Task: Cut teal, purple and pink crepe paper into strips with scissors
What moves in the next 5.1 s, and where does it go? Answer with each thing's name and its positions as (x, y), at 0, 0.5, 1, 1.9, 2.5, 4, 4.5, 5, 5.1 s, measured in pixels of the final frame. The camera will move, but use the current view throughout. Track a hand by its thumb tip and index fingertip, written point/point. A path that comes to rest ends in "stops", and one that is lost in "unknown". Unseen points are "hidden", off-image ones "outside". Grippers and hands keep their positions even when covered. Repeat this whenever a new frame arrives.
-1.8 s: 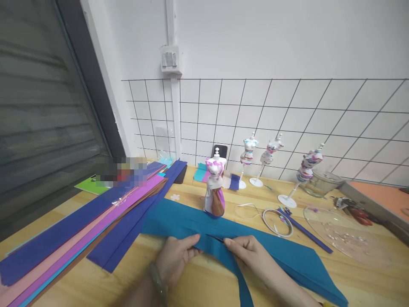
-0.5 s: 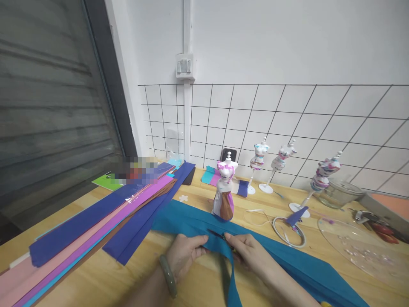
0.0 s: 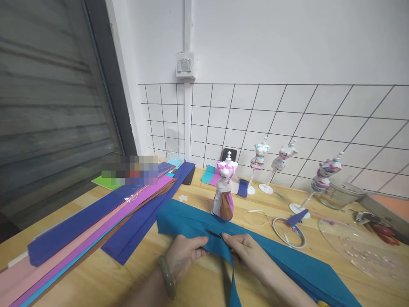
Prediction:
teal crepe paper sheet: (230, 229) (230, 230) (230, 229) (230, 229) (230, 229) (218, 225) stops
narrow teal crepe paper strip: (233, 283) (233, 282) (230, 282) (230, 281) (231, 281) (227, 272) stops
small black thread-snip scissors: (219, 235) (218, 237) (218, 237) (218, 237) (220, 236) (207, 231) (207, 232) (209, 228) (209, 228)
left hand: (213, 236)/(216, 234) (214, 236)/(217, 235) (213, 237)/(217, 233) (214, 236)/(218, 232) (213, 236)/(215, 233) (210, 237)/(212, 228) (211, 237)/(213, 230) (197, 223)/(196, 225) (195, 222)/(194, 222)
right hand: (220, 232)/(238, 256) (221, 233)/(240, 254) (222, 235)/(241, 255) (221, 235)/(241, 254) (223, 233)/(243, 255) (209, 225)/(228, 247) (209, 227)/(229, 246) stops

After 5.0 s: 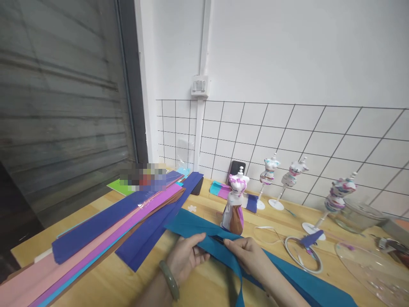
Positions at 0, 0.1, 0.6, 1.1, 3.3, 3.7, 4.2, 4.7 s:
teal crepe paper sheet: (230, 236) (230, 236) (225, 234) (211, 230) (209, 228) (201, 225) (203, 224) (205, 225)
narrow teal crepe paper strip: (241, 287) (241, 287) (240, 278) (225, 277) (219, 274) (221, 263) (211, 269) (219, 268)
small black thread-snip scissors: (220, 240) (221, 240) (220, 237) (212, 236) hidden (204, 231) stops
left hand: (209, 234)/(208, 236) (207, 233)/(206, 233) (209, 234)/(209, 231) (206, 235)/(205, 230) (194, 227)/(186, 227) stops
right hand: (222, 238)/(242, 260) (223, 237)/(242, 260) (220, 233)/(237, 256) (210, 229)/(226, 249) unknown

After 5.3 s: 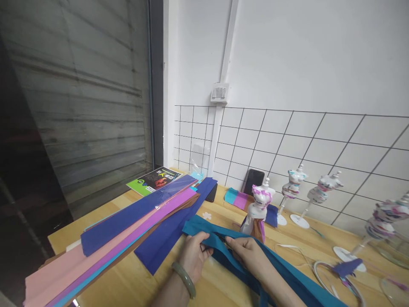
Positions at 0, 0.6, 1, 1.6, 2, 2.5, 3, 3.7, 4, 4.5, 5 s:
teal crepe paper sheet: (240, 236) (238, 237) (247, 245) (250, 246) (250, 246) (250, 245) (249, 247) (246, 248) stops
narrow teal crepe paper strip: (247, 280) (241, 277) (234, 279) (227, 278) (227, 278) (230, 277) (223, 277) (218, 276) (214, 277) stops
small black thread-snip scissors: (224, 240) (220, 239) (216, 237) (212, 234) (211, 234) (213, 235) (213, 237) (205, 230) (208, 234) (206, 231) (207, 230)
left hand: (212, 235)/(206, 234) (207, 232)/(199, 231) (205, 233)/(198, 231) (205, 234)/(199, 231) (206, 234)/(200, 232) (202, 228)/(198, 223) (199, 228)/(196, 224) (196, 228)/(192, 223) (197, 228)/(191, 228) stops
right hand: (225, 235)/(241, 256) (217, 230)/(230, 252) unknown

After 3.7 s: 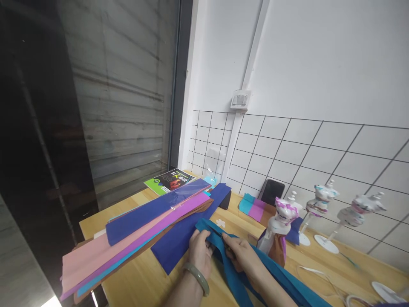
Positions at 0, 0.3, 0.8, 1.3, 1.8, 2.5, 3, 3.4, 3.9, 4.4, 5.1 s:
teal crepe paper sheet: (268, 263) (269, 265) (268, 263) (269, 261) (271, 259) (274, 258) (275, 258) (274, 257) (270, 254) stops
left hand: (214, 233)/(209, 228) (215, 234)/(208, 233) (215, 233)/(209, 233) (217, 232)/(212, 232) (219, 231)/(213, 233) (221, 231)/(217, 232) (221, 231)/(218, 231) (221, 231)/(218, 231) (220, 231)/(217, 229) (220, 232)/(217, 230) (220, 233)/(219, 227)
right hand: (221, 231)/(233, 254) (224, 234)/(234, 260) (221, 230)/(232, 255) (226, 230)/(236, 254) (229, 232)/(241, 254) (230, 232)/(243, 256) (230, 233)/(244, 255) (229, 231)/(242, 256) (225, 227)/(237, 249) unknown

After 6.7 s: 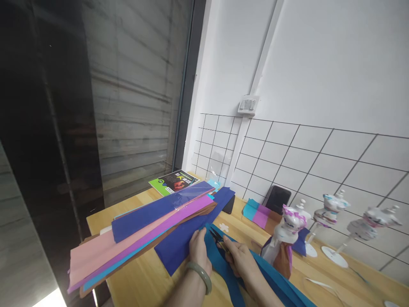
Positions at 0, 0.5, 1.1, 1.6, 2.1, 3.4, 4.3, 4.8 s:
teal crepe paper sheet: (268, 272) (262, 268) (257, 265) (258, 266) (257, 266) (265, 280) outside outside
narrow teal crepe paper strip: (233, 286) (230, 285) (231, 285) (232, 284) (232, 284) (231, 284) outside outside
small black thread-snip scissors: (220, 241) (217, 239) (213, 234) (212, 234) (213, 233) (218, 232) outside hidden
left hand: (207, 227)/(206, 230) (207, 229)/(205, 232) (206, 229)/(205, 228) (207, 228)/(206, 229) (206, 228)/(205, 229) (208, 226)/(208, 229) (213, 229)/(213, 227) (220, 235)/(216, 230)
right hand: (220, 234)/(220, 254) (219, 233)/(228, 254) (214, 228)/(222, 249) (213, 229)/(226, 250) (214, 229)/(226, 249) (222, 227)/(229, 249) outside unknown

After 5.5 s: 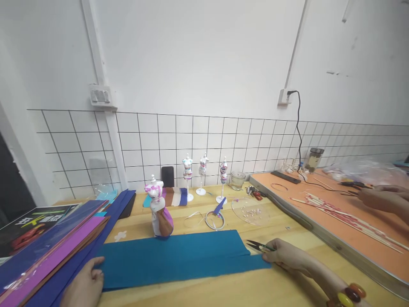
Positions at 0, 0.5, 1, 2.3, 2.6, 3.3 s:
narrow teal crepe paper strip: (189, 270) (184, 281) (176, 282) stops
small black thread-snip scissors: (261, 247) (260, 242) (255, 243) stops
left hand: (100, 272)/(104, 261) (99, 270)/(97, 257) (145, 269)/(146, 262) (121, 279)/(144, 266) (129, 274)/(144, 264) (148, 268)/(150, 274)
right hand: (260, 257)/(274, 262) (261, 246)/(263, 247) (254, 246)/(249, 242) (244, 259)/(238, 268) unknown

